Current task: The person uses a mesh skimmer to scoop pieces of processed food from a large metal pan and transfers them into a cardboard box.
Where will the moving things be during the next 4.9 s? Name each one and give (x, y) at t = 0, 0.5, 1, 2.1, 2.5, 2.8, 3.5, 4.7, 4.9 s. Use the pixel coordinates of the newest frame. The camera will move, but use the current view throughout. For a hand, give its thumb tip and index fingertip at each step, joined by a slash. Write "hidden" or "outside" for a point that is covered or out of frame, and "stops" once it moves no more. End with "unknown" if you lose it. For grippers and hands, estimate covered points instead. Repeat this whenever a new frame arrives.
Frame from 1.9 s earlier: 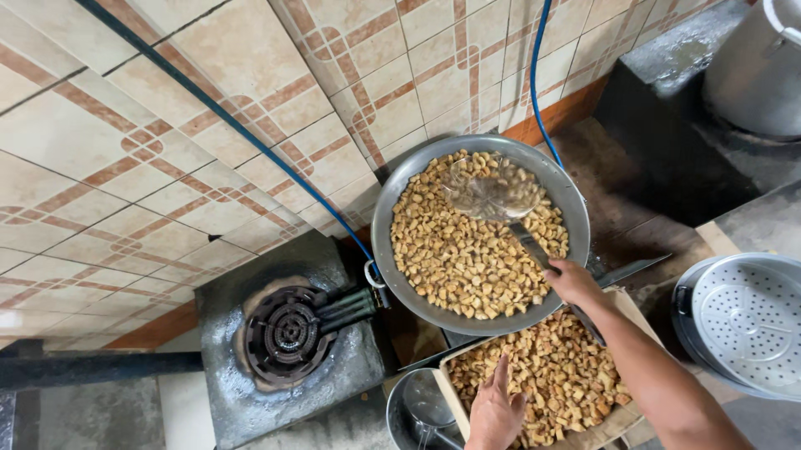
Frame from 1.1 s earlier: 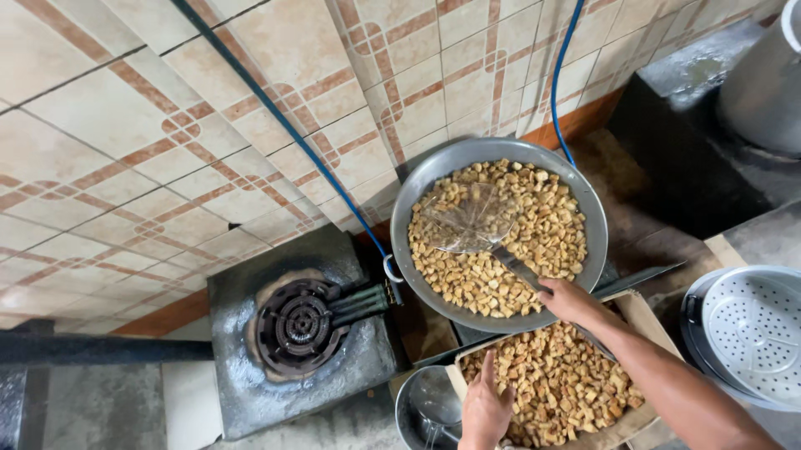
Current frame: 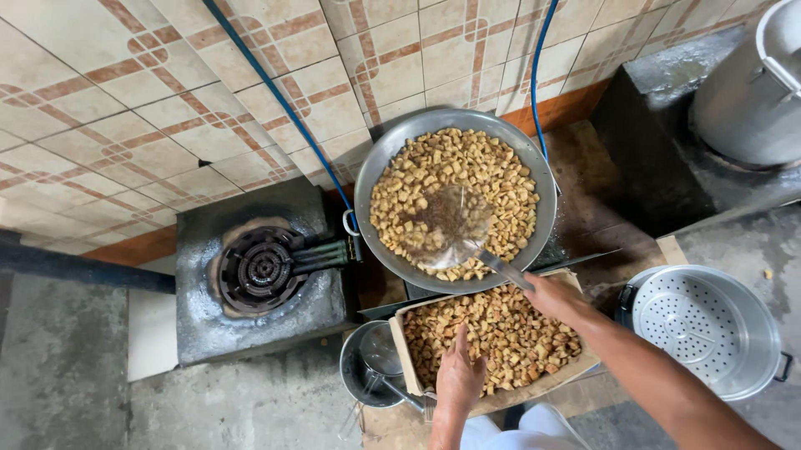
long-handled metal mesh skimmer: (476, 247) (515, 262) (531, 253) (478, 193) (456, 203) (438, 214) (480, 258) (532, 249) (529, 232)
left hand: (485, 359)/(458, 325) (531, 367)/(505, 327) (540, 376)/(517, 336) (448, 337)/(434, 300) (427, 303)/(413, 270) (409, 302)/(389, 270) (446, 327)/(407, 292) (535, 353)/(496, 311) (518, 348)/(481, 305)
right hand: (530, 295)/(530, 277) (578, 303)/(573, 286) (582, 311)/(585, 292) (508, 248)/(514, 239) (491, 255)/(495, 244) (477, 265)/(481, 253) (550, 309)/(544, 289) (584, 304)/(587, 287) (571, 291)/(576, 275)

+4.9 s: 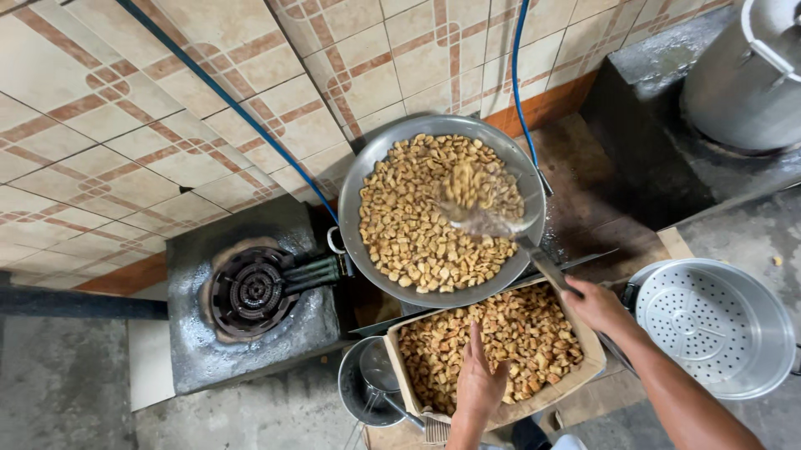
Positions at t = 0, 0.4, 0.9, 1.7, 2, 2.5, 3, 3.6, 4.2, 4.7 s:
long-handled metal mesh skimmer: (518, 235) (480, 211) (441, 222) (410, 216) (421, 254) (468, 272) (465, 282) (476, 248) (539, 159) (521, 213)
left hand: (506, 361)/(467, 319) (465, 351)/(430, 305) (433, 346)/(398, 302) (410, 356)/(377, 313) (428, 360)/(398, 319) (497, 385)/(469, 338) (543, 370)/(495, 351) (587, 382)/(580, 358) (635, 255)/(620, 242) (610, 295)/(573, 298)
right hand: (564, 294)/(569, 277) (520, 266)/(528, 253) (475, 282)/(479, 270) (458, 264)/(458, 247) (470, 308)/(473, 287) (519, 330)/(519, 305) (495, 346)/(492, 351) (530, 331)/(534, 313) (583, 235)/(587, 221) (562, 281)/(564, 272)

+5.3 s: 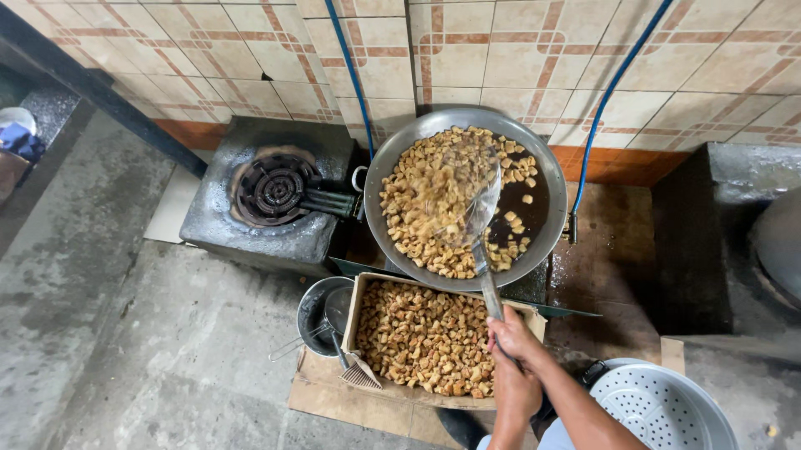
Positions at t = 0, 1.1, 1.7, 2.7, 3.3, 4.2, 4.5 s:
long-handled metal mesh skimmer: (478, 240) (558, 171) (525, 216) (510, 203) (500, 145) (495, 230) (502, 227)
left hand: (528, 367)/(495, 346) (632, 249)/(619, 247) (628, 320)/(595, 304) (620, 279)/(598, 273) (590, 172)/(599, 170) (611, 328)/(567, 318) (595, 307)/(536, 306)
right hand: (489, 318)/(491, 320) (583, 242)/(585, 229) (577, 302)/(571, 289) (560, 270)/(564, 262) (552, 176)/(546, 160) (549, 306)/(547, 301) (533, 294)/(539, 296)

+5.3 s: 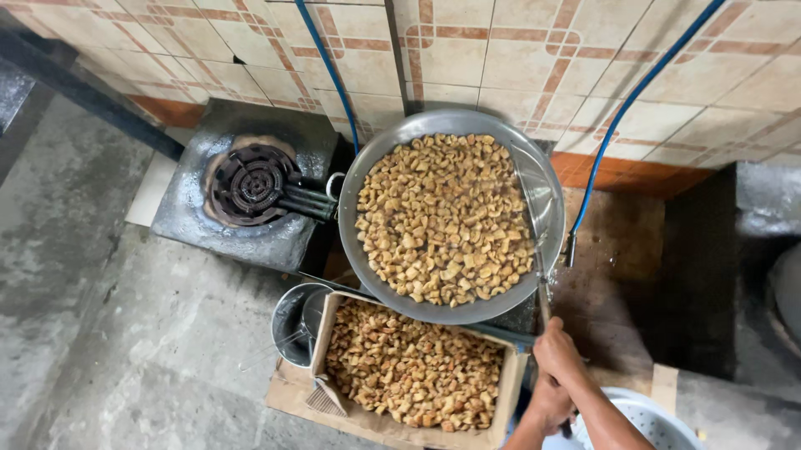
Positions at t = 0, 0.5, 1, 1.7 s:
long-handled metal mesh skimmer: (541, 256) (470, 265) (465, 281) (553, 291)
left hand: (582, 380)/(572, 370) (478, 408)/(457, 372) (484, 422)/(449, 385) outside/(538, 420)
right hand: (543, 333)/(553, 328) (463, 352)/(471, 351) (457, 364)/(461, 366) (526, 395)/(540, 388)

